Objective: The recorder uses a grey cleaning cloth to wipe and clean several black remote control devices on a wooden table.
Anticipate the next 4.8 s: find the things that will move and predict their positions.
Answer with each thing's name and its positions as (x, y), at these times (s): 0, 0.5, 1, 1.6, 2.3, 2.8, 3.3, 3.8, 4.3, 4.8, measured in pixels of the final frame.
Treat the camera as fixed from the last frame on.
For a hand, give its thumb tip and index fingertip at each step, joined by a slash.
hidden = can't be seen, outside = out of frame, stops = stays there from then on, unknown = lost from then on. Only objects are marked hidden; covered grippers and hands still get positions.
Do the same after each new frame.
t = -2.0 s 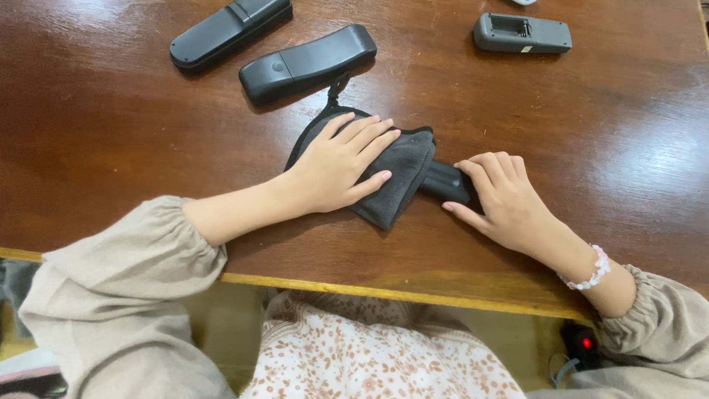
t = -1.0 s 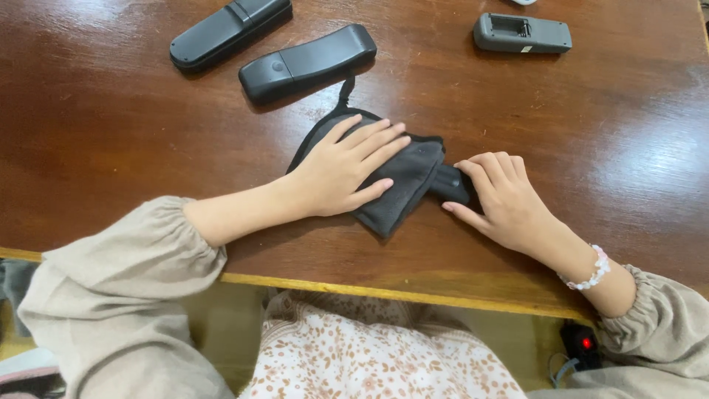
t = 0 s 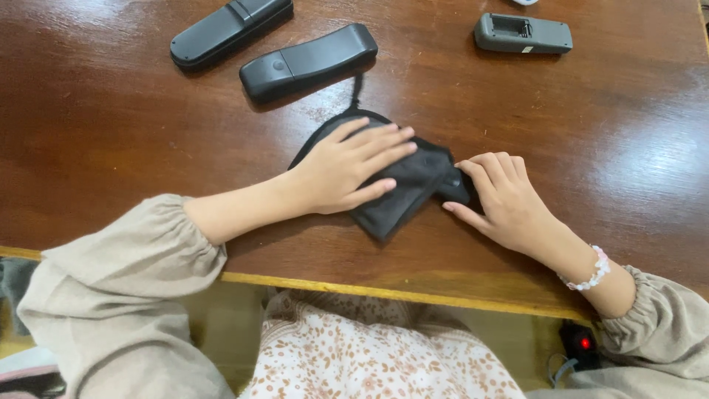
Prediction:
long slim black remote control: (451, 184) (454, 185) (458, 186) (452, 184) (451, 184) (449, 183) (450, 183) (457, 189) (451, 182) (514, 107)
left hand: (391, 185)/(410, 142) (391, 192)/(413, 149) (390, 197)/(413, 159) (390, 191)/(410, 145) (389, 195)/(413, 154) (390, 192)/(411, 148) (390, 193)/(412, 149) (392, 201)/(417, 159) (391, 190)/(411, 142) (387, 180)/(402, 148)
right hand: (447, 206)/(461, 164) (448, 207)/(461, 163) (448, 206)/(460, 163) (448, 206)/(461, 163) (447, 206)/(461, 163) (447, 207)/(460, 163) (447, 207)/(460, 163) (449, 209)/(459, 166) (450, 205)/(463, 163) (528, 167)/(558, 133)

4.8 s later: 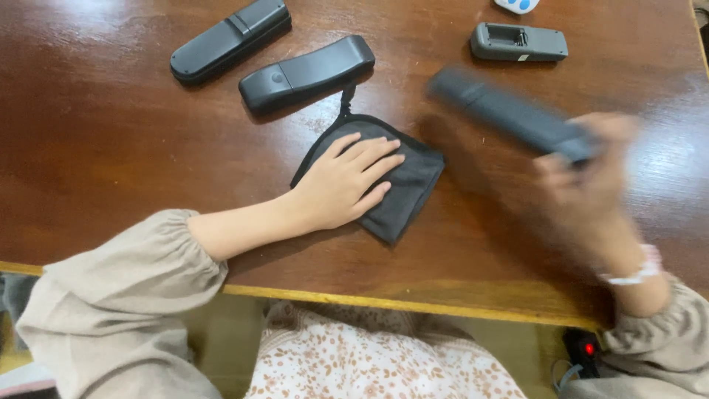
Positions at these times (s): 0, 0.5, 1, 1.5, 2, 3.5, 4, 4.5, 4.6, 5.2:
grey cleaning cloth: (374, 175) (374, 175) (377, 174) (366, 166) (350, 87) (373, 184) (373, 179) (361, 166) (366, 173) (368, 176)
long slim black remote control: (510, 114) (495, 100) (481, 87) (431, 118) (405, 161) (440, 192) (436, 189) (426, 187) (431, 188) (434, 190)
left hand: (385, 188)/(400, 155) (385, 188)/(398, 158) (400, 220)/(403, 161) (393, 205)/(392, 180) (344, 164)/(340, 116) (389, 209)/(420, 176) (381, 215)/(417, 182) (381, 190)/(402, 151) (381, 202)/(408, 166) (383, 205)/(411, 171)
right hand: (524, 173)/(553, 139) (654, 62)/(673, 44) (532, 94)/(545, 76) (459, 163)/(473, 124) (436, 210)/(439, 161) (430, 211)/(436, 170) stops

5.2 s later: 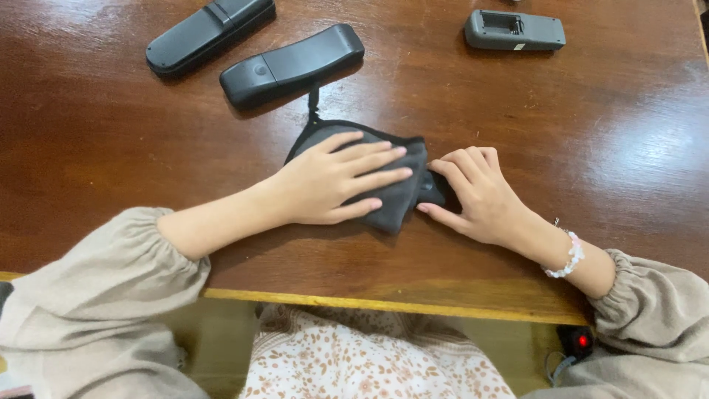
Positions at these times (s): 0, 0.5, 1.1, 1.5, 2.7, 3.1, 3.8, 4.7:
left hand: (377, 204)/(406, 168) (379, 198)/(403, 161) (378, 195)/(401, 156) (379, 196)/(402, 155) (379, 198)/(404, 158) (379, 195)/(402, 153) (378, 207)/(406, 173) (380, 202)/(406, 164)

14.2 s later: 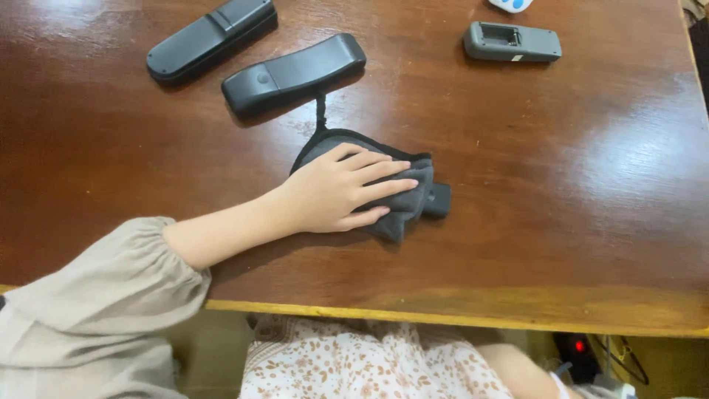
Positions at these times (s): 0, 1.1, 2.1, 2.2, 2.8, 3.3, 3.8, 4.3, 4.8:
grey cleaning cloth: (368, 181) (366, 178) (362, 187) (356, 185) stops
long slim black remote control: (434, 198) (430, 193) (433, 192) (426, 191) stops
left hand: (384, 213)/(410, 182) (380, 208)/(409, 175) (370, 225)/(403, 193) (370, 214)/(400, 177) (371, 205)/(396, 164) (370, 213)/(399, 179) (369, 211)/(398, 176) (372, 209)/(399, 170) (371, 207)/(398, 169)
right hand: outside/(636, 392) (428, 216)/(438, 171) stops

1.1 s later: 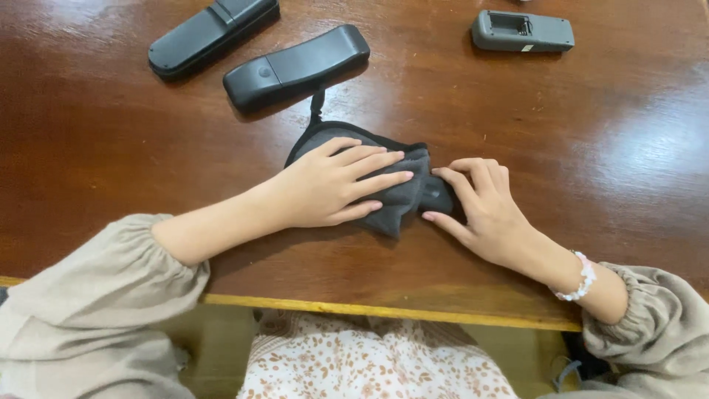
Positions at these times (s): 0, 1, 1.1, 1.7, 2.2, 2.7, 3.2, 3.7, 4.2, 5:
grey cleaning cloth: (363, 176) (360, 186) (354, 183) stops
left hand: (378, 207)/(408, 174) (368, 225)/(402, 192) (368, 214)/(399, 176) (368, 204)/(395, 162) (368, 213)/(397, 178) (367, 210)/(396, 175) (370, 209)/(397, 169) stops

